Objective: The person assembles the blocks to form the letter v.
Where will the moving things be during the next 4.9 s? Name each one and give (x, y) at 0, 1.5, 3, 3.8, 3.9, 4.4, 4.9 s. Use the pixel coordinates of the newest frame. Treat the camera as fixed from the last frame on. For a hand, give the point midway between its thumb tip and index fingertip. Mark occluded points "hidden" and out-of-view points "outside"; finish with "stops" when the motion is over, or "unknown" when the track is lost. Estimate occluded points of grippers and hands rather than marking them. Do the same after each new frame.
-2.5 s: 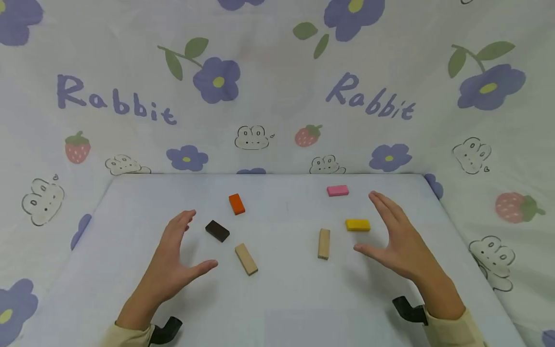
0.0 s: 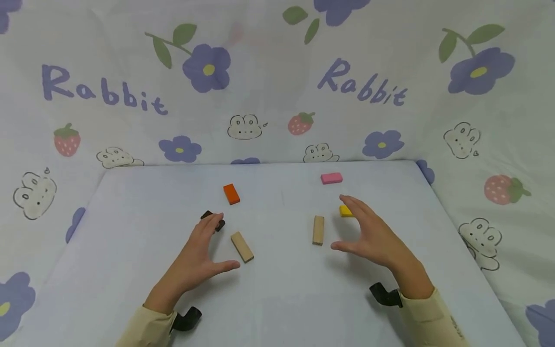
left hand: (241, 233) (248, 238) (250, 240) stops
right hand: (335, 217) (325, 224) (321, 224) (319, 226) (319, 226) (320, 227) (320, 230)

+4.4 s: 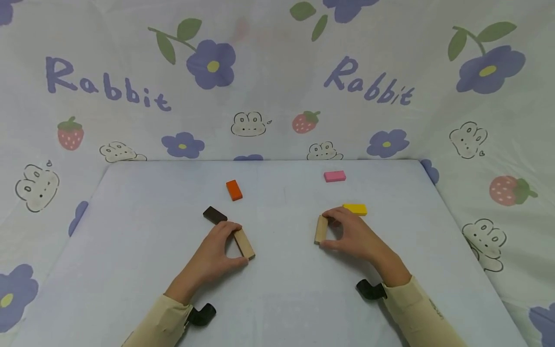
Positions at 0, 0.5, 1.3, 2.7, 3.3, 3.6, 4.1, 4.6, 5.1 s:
plain wooden block: (245, 244) (246, 246) (252, 253) (266, 259) (272, 257) stops
plain wooden block: (321, 229) (322, 232) (320, 238) (308, 251) (303, 252) (300, 255) stops
left hand: (253, 237) (255, 239) (260, 245) (273, 251) (278, 249) stops
right hand: (322, 225) (323, 229) (322, 234) (310, 246) (307, 247) (304, 249) (302, 250) stops

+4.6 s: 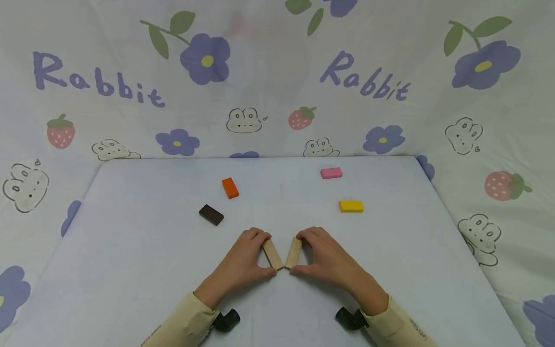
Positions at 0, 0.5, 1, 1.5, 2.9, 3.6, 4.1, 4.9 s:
left hand: (279, 246) (279, 246) (280, 245) (289, 253) (293, 279) stops
right hand: (297, 248) (296, 247) (297, 247) (306, 234) (355, 202) (352, 205) stops

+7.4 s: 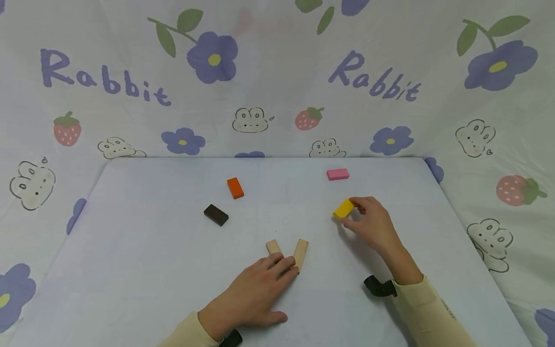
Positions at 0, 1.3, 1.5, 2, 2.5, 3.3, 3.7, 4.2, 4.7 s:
yellow block: (343, 209) (336, 212) (334, 212) (329, 214) (325, 215) (315, 220) (311, 224) (308, 227) (307, 229)
right hand: (345, 207) (338, 209) (336, 209) (331, 211) (328, 213) (318, 217) (314, 221) (312, 223) (311, 225)

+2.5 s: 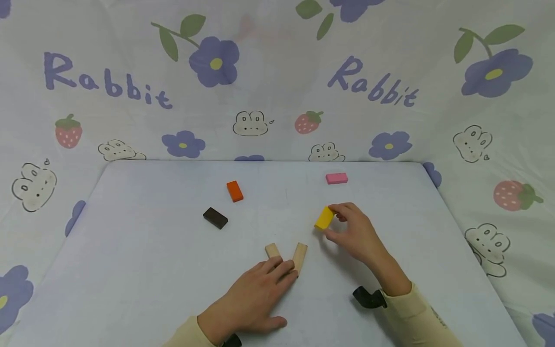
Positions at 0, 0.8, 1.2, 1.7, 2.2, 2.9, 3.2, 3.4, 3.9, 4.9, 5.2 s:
yellow block: (324, 218) (314, 223) (310, 228) (307, 230) stops
right hand: (327, 216) (317, 220) (313, 224) (311, 226) (310, 228) (309, 229) (310, 229) (310, 229) (310, 227) (312, 223) (317, 214)

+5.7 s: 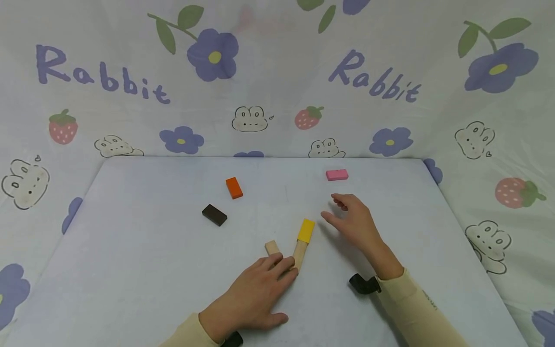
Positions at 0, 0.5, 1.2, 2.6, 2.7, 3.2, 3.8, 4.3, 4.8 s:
right hand: (328, 202) (334, 200) (343, 191) (341, 181) (341, 181) (341, 178) stops

